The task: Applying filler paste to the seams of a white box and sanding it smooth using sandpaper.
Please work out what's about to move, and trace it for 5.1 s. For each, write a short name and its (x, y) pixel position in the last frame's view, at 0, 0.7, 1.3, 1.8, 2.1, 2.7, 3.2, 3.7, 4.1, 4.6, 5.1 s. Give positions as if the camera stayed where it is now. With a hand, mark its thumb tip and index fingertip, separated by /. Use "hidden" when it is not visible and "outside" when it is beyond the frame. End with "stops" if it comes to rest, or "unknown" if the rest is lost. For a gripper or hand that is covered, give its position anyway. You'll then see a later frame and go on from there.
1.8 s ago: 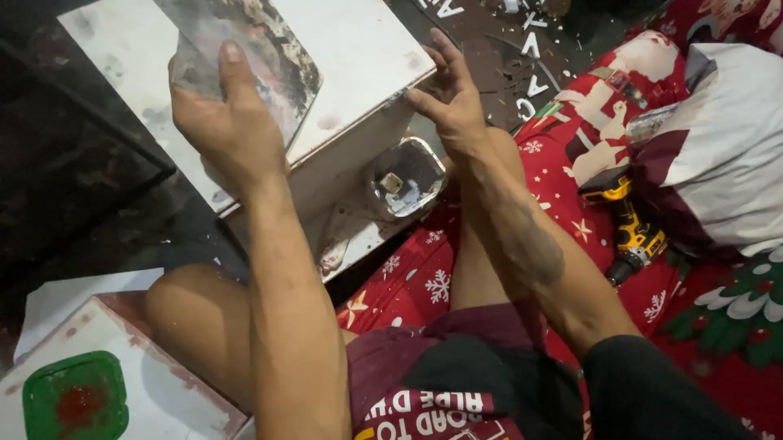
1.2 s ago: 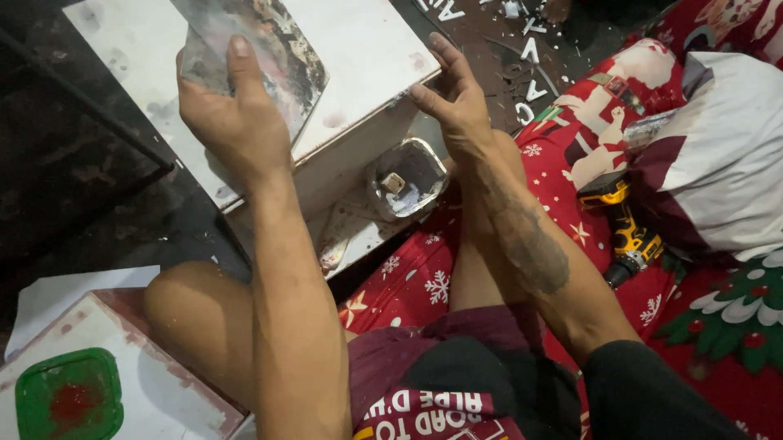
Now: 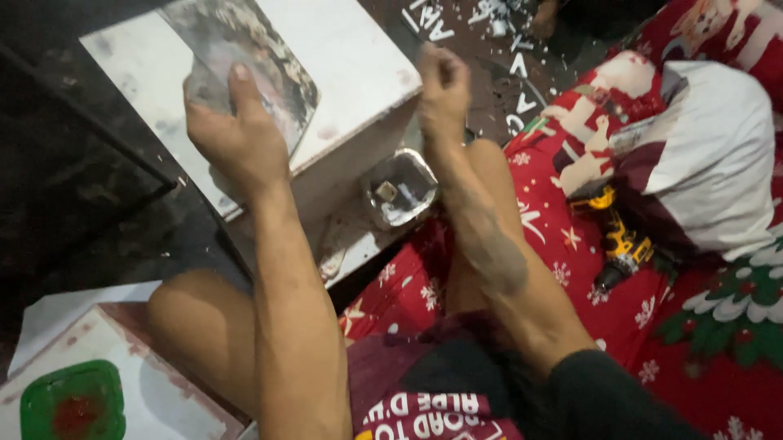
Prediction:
large putty-stained mixing plate: (248, 71) (255, 75) (256, 76) (252, 84) (264, 92) (258, 82) (249, 84) (251, 70) (260, 77) (251, 76) (252, 73)
right hand: (428, 57)/(432, 54) (410, 97)/(412, 77) (406, 109)/(408, 97) (388, 107)/(389, 107) (399, 105)/(387, 108) (392, 99)/(388, 105) (375, 119)/(378, 113) (379, 111)/(385, 116) (389, 115)/(394, 120) (386, 81)/(385, 76) (379, 124)/(369, 126)

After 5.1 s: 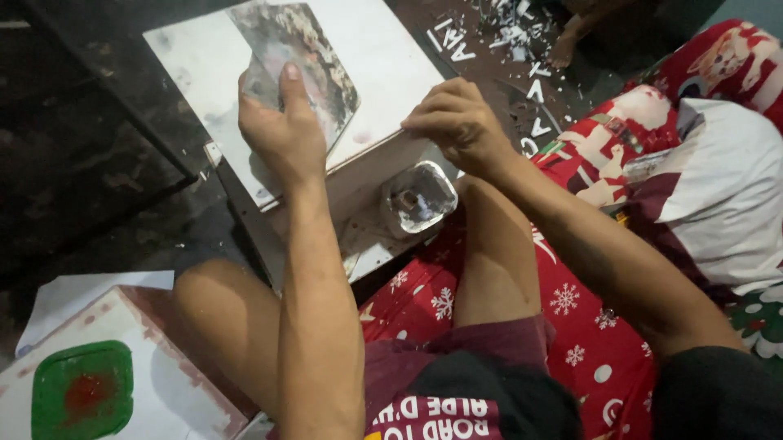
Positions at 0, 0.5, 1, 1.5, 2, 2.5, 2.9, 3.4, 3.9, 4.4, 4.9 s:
large putty-stained mixing plate: (301, 71) (299, 69) (304, 78) (302, 77) (302, 68) (306, 69) (308, 72) (313, 72) (411, 113) (379, 178) (436, 214)
small gray metal scraper: (268, 83) (265, 82) (263, 85) (262, 84) (270, 87) (271, 86) (272, 93) (277, 94) (363, 132) (335, 194) (405, 215)
left hand: (287, 72)/(283, 61) (285, 69)/(283, 58) (285, 75)/(276, 63) (283, 73)/(275, 62) (293, 66)/(281, 59) (296, 69)/(281, 58) (296, 75)/(282, 65) (302, 75)/(282, 66) (406, 121)/(384, 106) (361, 187)/(346, 185) (434, 217)/(407, 177)
right hand: (414, 129)/(404, 130) (405, 133)/(404, 113) (414, 120)/(407, 128) (396, 116)/(403, 124) (413, 181)/(418, 155) (382, 170)/(418, 132) (388, 163)/(409, 126) (387, 163)/(402, 135) (438, 213)/(429, 253) (424, 223)/(410, 233) (455, 221)/(453, 216)

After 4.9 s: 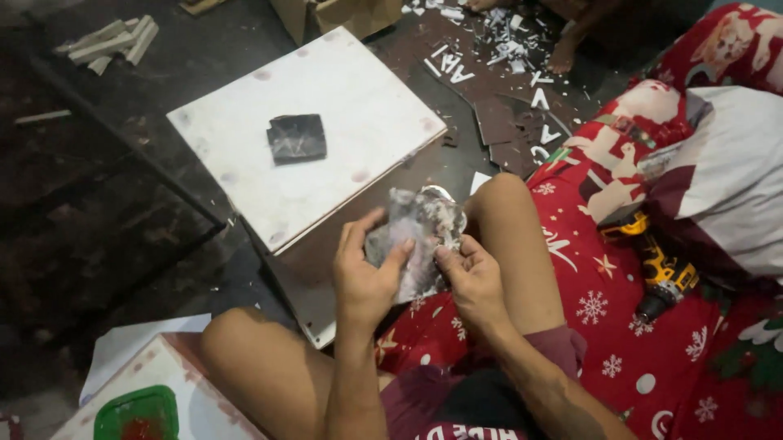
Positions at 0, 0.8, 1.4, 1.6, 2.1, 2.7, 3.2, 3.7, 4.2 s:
large putty-stained mixing plate: (418, 242) (265, 175) (324, 116) (324, 117) (323, 120) (327, 134) (336, 141) (332, 134) (328, 122)
small gray metal scraper: (387, 247) (458, 238) (454, 251) (464, 208) (422, 180) (407, 170) (420, 166) (432, 152) (431, 173)
left hand: (414, 246)/(384, 211) (240, 187)/(228, 180) (302, 112)/(300, 118) (305, 109)/(295, 111) (304, 109)/(295, 110) (300, 117)/(282, 108) (302, 128)/(306, 125) (301, 117)/(292, 119) (306, 116)/(298, 114)
right hand: (439, 246)/(437, 241) (462, 251)/(474, 231) (465, 244)/(476, 225) (468, 200)/(486, 186) (424, 198)/(424, 165) (414, 207)/(395, 172) (397, 206)/(390, 170) (414, 191)/(400, 171) (422, 200)/(411, 184)

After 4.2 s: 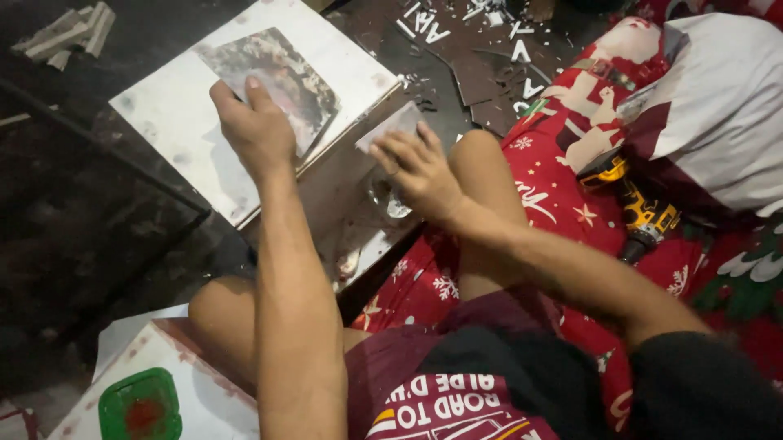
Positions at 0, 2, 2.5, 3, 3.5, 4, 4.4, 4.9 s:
small gray metal scraper: (391, 132) hidden (383, 131) (378, 114) (370, 114) (363, 114) (358, 114) (378, 142)
left hand: (247, 83)/(241, 82) (259, 122)/(256, 109) unknown

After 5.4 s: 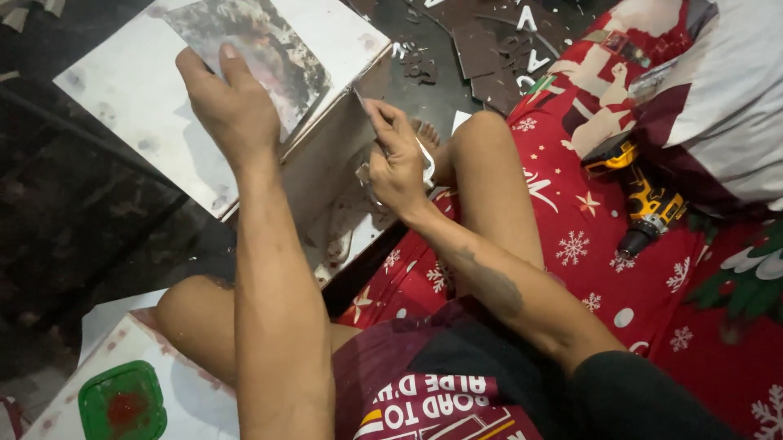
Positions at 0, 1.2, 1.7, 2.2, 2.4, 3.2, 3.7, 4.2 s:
large putty-stained mixing plate: (254, 64) (420, 243) (438, 248) (425, 286) (435, 281) (435, 222) (420, 211) (375, 206)
small gray metal scraper: (363, 105) (456, 166) (461, 171) (413, 214) (363, 208) (367, 222) (366, 221) (298, 233)
left hand: (223, 51)/(203, 44) (407, 236)/(381, 196) (419, 243)/(404, 195) (404, 231)/(400, 206) (359, 218)/(366, 207) (385, 229)/(371, 209) (393, 233)/(373, 212) (299, 236)/(305, 224)
right hand: (380, 154)/(362, 102) (473, 181)/(486, 154) (489, 193)/(480, 166) (446, 244)/(458, 194) (451, 235)/(453, 206) (452, 188)/(465, 175) (417, 180)/(442, 162) (367, 180)/(384, 157)

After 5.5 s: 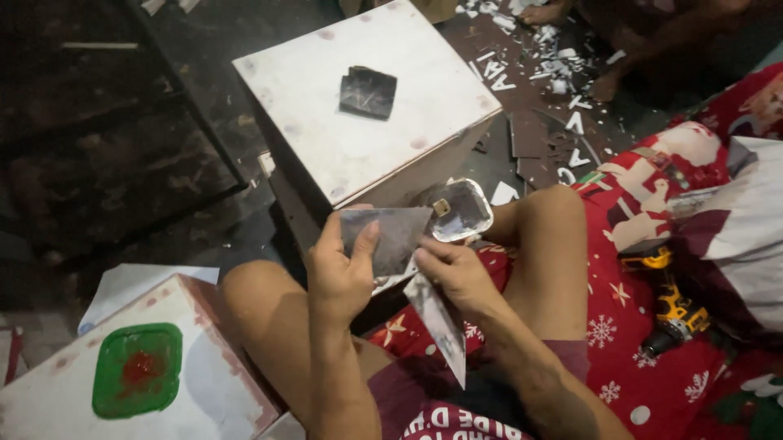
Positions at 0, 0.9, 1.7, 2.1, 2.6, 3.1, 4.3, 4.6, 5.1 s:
large putty-stained mixing plate: (438, 325) (450, 321) (514, 269) (506, 219) (491, 193) (500, 204) (530, 225) (557, 232) (508, 279)
small gray metal scraper: (385, 240) (380, 217) (462, 248) (457, 239) (430, 204) (458, 219) (489, 271) (497, 260) (341, 199)
left hand: (376, 226)/(374, 215) (374, 246)/(370, 222) (475, 262)/(476, 239) (463, 260)/(465, 250) (433, 240)/(431, 218) (474, 239)/(468, 209) (415, 221)/(423, 210) (491, 264)/(489, 263) (371, 232)/(352, 206)
right hand: (415, 258)/(416, 249) (416, 247)/(410, 256) (541, 216)/(532, 219) (580, 202)/(559, 202) (475, 243)/(463, 256) (484, 269)/(485, 205) (550, 240)/(541, 228) (583, 243)/(587, 217) (525, 300)/(508, 271)

